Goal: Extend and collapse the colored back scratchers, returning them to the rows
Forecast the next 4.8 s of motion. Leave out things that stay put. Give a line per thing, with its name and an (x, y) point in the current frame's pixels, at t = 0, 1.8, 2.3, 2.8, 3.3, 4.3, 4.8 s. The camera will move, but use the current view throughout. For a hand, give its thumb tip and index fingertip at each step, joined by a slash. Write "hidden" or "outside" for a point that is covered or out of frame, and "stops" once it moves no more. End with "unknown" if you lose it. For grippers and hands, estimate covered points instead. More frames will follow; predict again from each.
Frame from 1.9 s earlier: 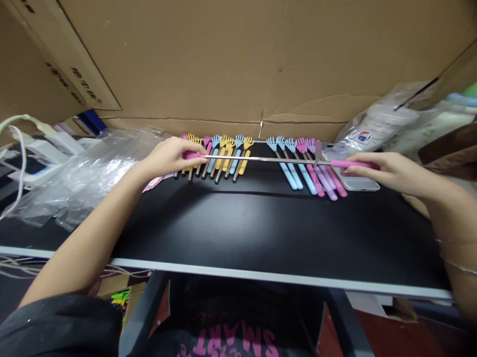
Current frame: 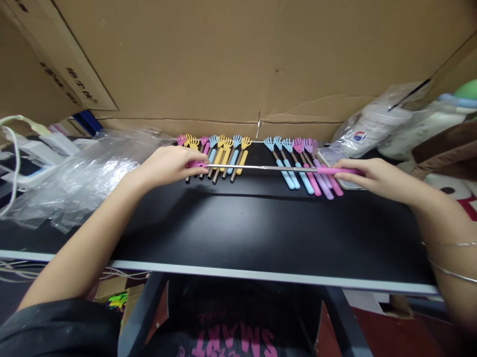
pink telescopic back scratcher: (273, 169) (278, 164) (279, 161) (271, 180) (272, 171) (270, 181) (271, 181)
left hand: (206, 170)/(199, 171) (190, 169)/(187, 172) (195, 162)/(197, 162) (237, 184)/(235, 180) (224, 173)/(225, 171) (238, 182)/(233, 178) (241, 184)/(235, 179)

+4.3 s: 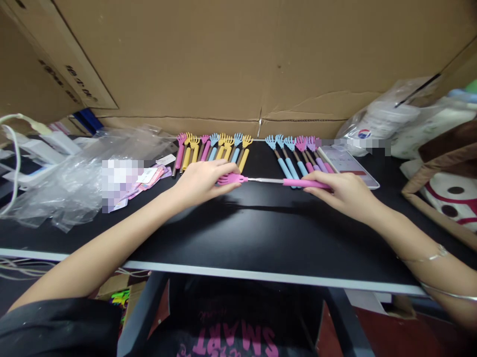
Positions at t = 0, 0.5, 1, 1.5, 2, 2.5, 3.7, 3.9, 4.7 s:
pink telescopic back scratcher: (272, 180) (273, 181) (270, 174) (270, 168) (270, 181) (271, 167) (270, 168) (271, 168) (273, 177)
left hand: (239, 181)/(234, 177) (242, 183)/(237, 178) (236, 176)/(229, 174) (223, 168)/(211, 168) (241, 184)/(232, 183) (202, 166)/(195, 167) (203, 171)/(194, 173) (201, 170)/(189, 171) (224, 182)/(215, 179)
right hand: (305, 188)/(301, 185) (307, 188)/(300, 185) (313, 180)/(312, 182) (322, 174)/(328, 181) (307, 190)/(306, 187) (344, 177)/(348, 182) (341, 177)/(346, 183) (342, 175)/(349, 180) (322, 182)/(321, 190)

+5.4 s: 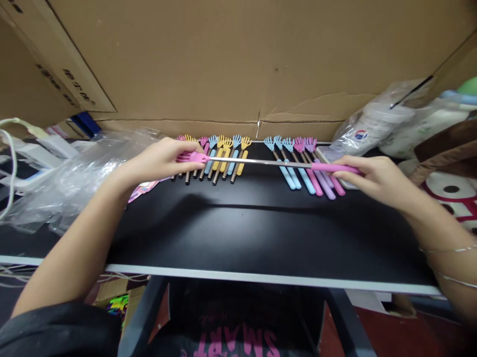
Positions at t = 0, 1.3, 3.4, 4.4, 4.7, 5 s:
pink telescopic back scratcher: (268, 163) (274, 164) (273, 195) (274, 170) (274, 172) (273, 166)
left hand: (206, 166)/(195, 168) (194, 168)/(185, 168) (241, 194)/(239, 191) (198, 174)/(199, 175) (197, 176)/(196, 176) (199, 171)/(191, 172)
right hand: (330, 175)/(329, 178) (351, 174)/(347, 174) unknown

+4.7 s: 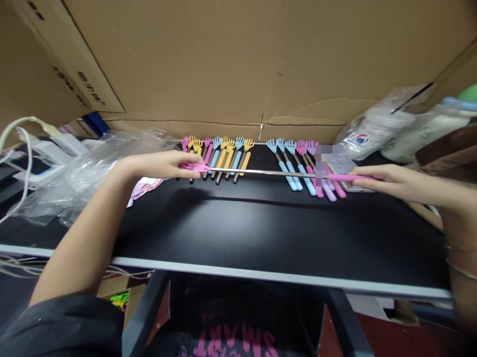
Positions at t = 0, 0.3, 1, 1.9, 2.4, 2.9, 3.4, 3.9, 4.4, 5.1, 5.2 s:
pink telescopic back scratcher: (276, 173) (275, 167) (272, 185) (275, 185) (290, 167) (287, 180) (276, 183) (275, 182) (274, 171) (274, 165) (274, 166)
left hand: (201, 175)/(200, 175) (203, 170)/(195, 171) (242, 188)/(242, 184) (236, 179)/(234, 171) (233, 175)/(237, 164) (235, 189)/(241, 177) (235, 189)/(241, 180) stops
right hand: (349, 182)/(344, 187) (348, 176)/(344, 179) (301, 191)/(299, 191) (304, 196)/(296, 192) (317, 180)/(304, 179) (299, 202)/(293, 191) (290, 218)/(281, 201) (297, 217)/(281, 197) (283, 197)/(274, 182) (279, 187)/(273, 177) (279, 188)/(274, 177)

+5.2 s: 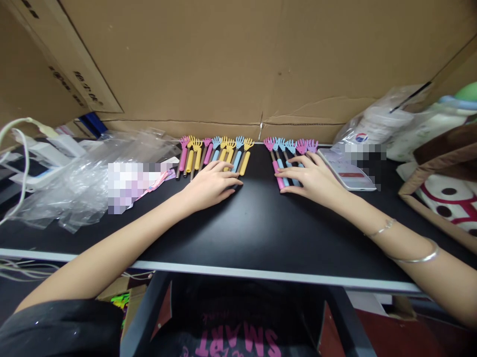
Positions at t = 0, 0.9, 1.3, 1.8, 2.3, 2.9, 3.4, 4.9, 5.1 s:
yellow telescopic back scratcher: (244, 161) (244, 161) (247, 163) (247, 165) (267, 190) (255, 205) (243, 200) (246, 183) (247, 186)
left hand: (234, 188)/(241, 184) (238, 190)/(246, 188) (244, 201)/(256, 199) (246, 202)/(255, 204) (242, 190)/(247, 198) (246, 204)/(249, 201) (230, 197)/(233, 191) (237, 184)/(244, 181) (241, 189)/(248, 184)
right hand: (280, 187)/(274, 177) (256, 168)/(250, 164) (249, 173)/(248, 169) (243, 175)/(245, 173) (265, 199)/(265, 197) (285, 212)/(273, 212) (273, 199)/(271, 196) (290, 187)/(287, 184) (285, 188)/(284, 186)

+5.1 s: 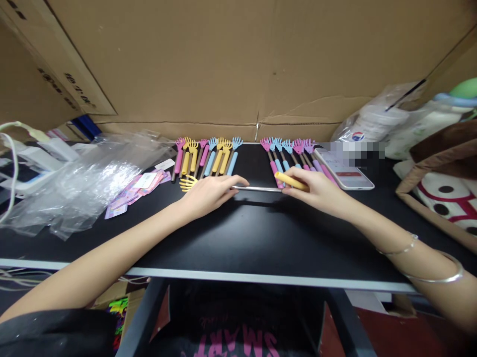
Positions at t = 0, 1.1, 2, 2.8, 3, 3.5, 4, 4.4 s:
yellow telescopic back scratcher: (242, 187) (242, 181) (245, 189) (245, 183) (245, 183) (245, 183) (246, 180) (246, 178)
left hand: (237, 191)/(244, 185) (231, 184)/(229, 183) (240, 193)/(247, 188) (224, 184)/(229, 179) (224, 184)/(229, 180) (226, 185)/(230, 180) (224, 178)/(230, 177) (224, 178)/(231, 175)

